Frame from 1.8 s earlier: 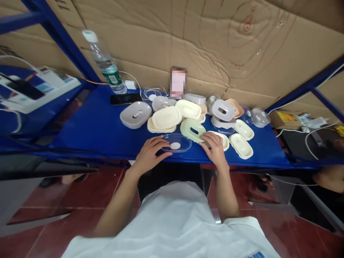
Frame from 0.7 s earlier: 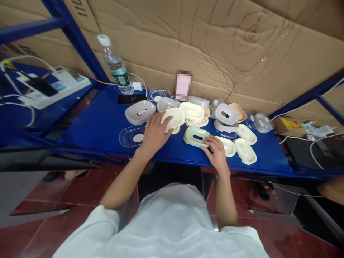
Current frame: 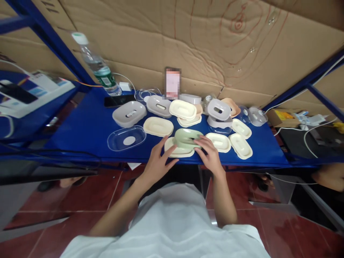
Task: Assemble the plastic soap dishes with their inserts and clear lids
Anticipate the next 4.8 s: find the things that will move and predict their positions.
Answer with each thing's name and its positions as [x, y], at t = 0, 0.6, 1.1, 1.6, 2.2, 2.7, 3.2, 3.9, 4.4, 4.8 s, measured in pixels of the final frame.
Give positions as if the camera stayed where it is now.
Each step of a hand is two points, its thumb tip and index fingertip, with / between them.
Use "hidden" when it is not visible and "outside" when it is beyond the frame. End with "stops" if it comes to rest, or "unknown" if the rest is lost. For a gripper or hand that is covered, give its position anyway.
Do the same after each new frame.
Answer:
clear plastic lid: [126, 138] [126, 138] [126, 138] [129, 138] [182, 154] [179, 145] stops
green soap dish insert: [189, 138] [176, 143] [179, 145] stops
left hand: [176, 158]/[179, 146] [167, 157]/[171, 151] [171, 157]/[174, 155] [133, 151]/[139, 143] [177, 167]/[179, 149] [172, 157]/[173, 143] [172, 157]/[173, 145] stops
right hand: [197, 147]/[195, 139] [186, 157]/[182, 148] [187, 158]/[187, 153] [186, 158]/[191, 141] [189, 157]/[196, 142] [187, 157]/[185, 143] [186, 157]/[186, 143] stops

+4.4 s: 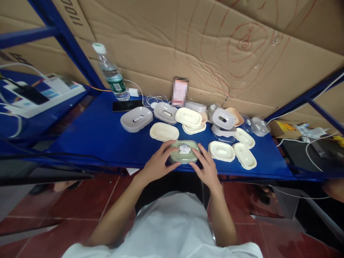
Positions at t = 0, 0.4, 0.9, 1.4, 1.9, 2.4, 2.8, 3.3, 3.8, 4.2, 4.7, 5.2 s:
clear plastic lid: [184, 150] [184, 150] [184, 150] [185, 149] [187, 148] [187, 146] [187, 147] [185, 145] [152, 139] stops
green soap dish insert: [184, 153] [184, 153] [183, 152] [185, 151] [186, 150] [186, 148] [186, 149] [185, 147] [152, 141] stops
cream soap dish base: [164, 132] [164, 132] [164, 132] [164, 132] [164, 132] [164, 132] [151, 141] [135, 144] [117, 142] [113, 142] stops
cream soap dish base: [188, 118] [188, 118] [188, 118] [188, 118] [188, 118] [188, 118] [188, 118] [188, 118] [188, 116] [187, 124] [188, 149] [186, 151]
peach soap dish insert: [204, 118] [204, 118] [204, 118] [204, 118] [204, 118] [204, 118] [204, 118] [204, 118] [204, 118] [204, 118] [204, 118] [192, 126]
left hand: [179, 162]/[179, 151] [178, 162]/[179, 150] [176, 162]/[177, 147] [142, 131]/[137, 120] [144, 133]/[138, 122] [147, 137]/[149, 127] [152, 151]/[154, 150] [138, 157]/[142, 152] [125, 154]/[127, 145] [133, 152]/[133, 139] [183, 166]/[190, 157] [179, 160]/[183, 149]
right hand: [191, 162]/[192, 148] [191, 163]/[192, 148] [192, 162]/[192, 149] [192, 162]/[193, 149] [194, 160]/[194, 147] [193, 160]/[194, 147] [193, 160]/[194, 147] [192, 158]/[193, 145] [183, 135]/[182, 121] [193, 132]/[191, 132] [205, 159]/[193, 152] [200, 133]/[198, 129]

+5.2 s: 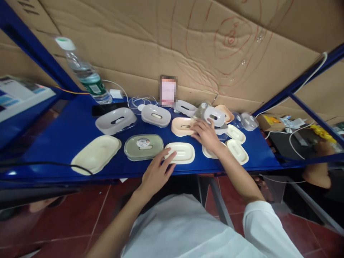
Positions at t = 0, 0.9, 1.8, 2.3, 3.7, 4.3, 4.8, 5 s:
peach soap dish insert: [184, 126] [179, 147] [178, 149] [179, 143] [179, 142] [180, 142] [183, 139] [183, 139]
clear plastic lid: [203, 110] [203, 110] [204, 108] [189, 101] [182, 147] [182, 143] [183, 140] [183, 140]
left hand: [173, 163]/[176, 152] [171, 163]/[175, 153] [171, 163]/[175, 156] [171, 162]/[173, 154] [171, 164]/[173, 153] [173, 159]/[173, 148] [160, 161]/[164, 154] [132, 154]/[129, 143]
right hand: [192, 133]/[190, 129] [193, 159]/[182, 152] [198, 109]/[204, 101] [188, 116]/[191, 102] [187, 162]/[182, 149] [189, 158]/[178, 148] [189, 156]/[180, 141] [189, 155]/[182, 141]

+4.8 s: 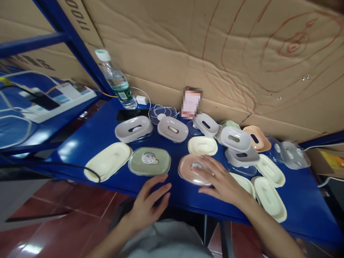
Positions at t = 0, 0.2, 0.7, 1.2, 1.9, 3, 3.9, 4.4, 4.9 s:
clear plastic lid: [149, 160] [149, 160] [149, 160] [149, 160] [149, 160] [149, 160] [149, 160] [140, 160] [147, 161]
green soap dish insert: [149, 162] [149, 162] [149, 162] [149, 162] [149, 162] [149, 162] [149, 162] [139, 162] [146, 163]
peach soap dish insert: [196, 170] [196, 171] [191, 171] [195, 170] [197, 173] [194, 169] [179, 162] [178, 163] [275, 169]
clear plastic lid: [197, 168] [197, 169] [192, 169] [196, 168] [197, 171] [194, 167] [179, 160] [178, 161] [279, 168]
left hand: [163, 190]/[170, 186] [137, 173]/[135, 163] [136, 171]/[133, 158] [185, 194]/[189, 178] [189, 185]/[190, 161] [186, 181]/[189, 159] [163, 175]/[168, 164] [141, 168]/[140, 152] [147, 172]/[148, 153]
right hand: [200, 187]/[193, 169] [200, 187]/[194, 169] [195, 191]/[190, 169] [197, 188]/[192, 167] [199, 190]/[195, 168] [201, 184]/[194, 164] [208, 169]/[204, 159] [187, 180]/[181, 158] [265, 187]/[294, 173]

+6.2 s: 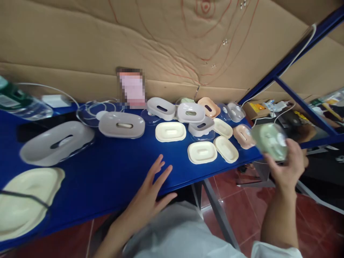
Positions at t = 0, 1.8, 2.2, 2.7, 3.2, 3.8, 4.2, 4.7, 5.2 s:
clear plastic lid: [272, 141] [261, 140] stops
green soap dish insert: [270, 142] [260, 142] stops
clear plastic lid: [235, 111] [237, 108] [204, 110] [204, 96] [210, 107] stops
gray soap dish insert: [234, 113] [236, 110] [201, 113] [182, 114] [171, 126] [173, 127] [171, 127] [166, 133] [166, 135]
cream soap dish base: hidden hidden hidden hidden [157, 137] [158, 138] [156, 140] [168, 150] [169, 154]
left hand: [171, 191]/[172, 167] [153, 186]/[158, 176] [158, 185]/[163, 176] [158, 185]/[163, 177] [159, 184]/[164, 175] [160, 184]/[165, 176] [158, 187]/[165, 179] [164, 171]/[170, 165] [164, 153]/[168, 152]
right hand: [260, 154]/[284, 140] [236, 110]/[240, 105] [204, 129]/[211, 105] [197, 104]/[202, 90] [171, 144]/[163, 128] [168, 144]/[163, 136] [167, 143]/[163, 136] [164, 139]/[162, 135] [168, 139]/[163, 138]

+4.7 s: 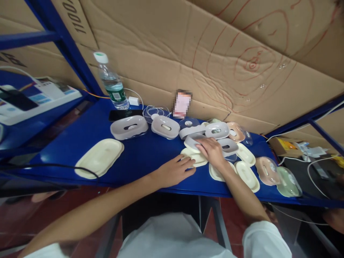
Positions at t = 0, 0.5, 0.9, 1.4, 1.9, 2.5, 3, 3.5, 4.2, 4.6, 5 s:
gray soap dish insert: [196, 142] [196, 143] [195, 142] [217, 122] [203, 122] stops
cream soap dish base: [194, 157] [195, 159] [195, 160] [194, 161] [193, 160] [182, 166] [176, 167] [167, 167] [175, 163] [157, 152] [156, 150]
gray soap dish insert: [192, 131] [192, 131] [192, 131] [192, 131] [189, 132] [189, 133] [204, 137] [184, 165] [176, 158] [158, 149] [157, 148]
left hand: [186, 173]/[193, 170] [192, 157]/[195, 157] [189, 154]/[197, 156] [188, 160]/[195, 154] [188, 172]/[191, 166] [181, 181]/[186, 162] [167, 178]/[175, 170] [167, 178]/[169, 159] [164, 177]/[171, 169] [155, 165]/[155, 160] [155, 164]/[157, 159]
right hand: [196, 146]/[194, 142] [200, 146]/[195, 145] [199, 150]/[196, 143] [220, 135]/[216, 128] [201, 151]/[193, 147] [203, 150]/[194, 145] [210, 150]/[208, 136] [191, 161]/[184, 153] [185, 177]/[176, 163] [194, 159]/[189, 149] [212, 145]/[207, 141]

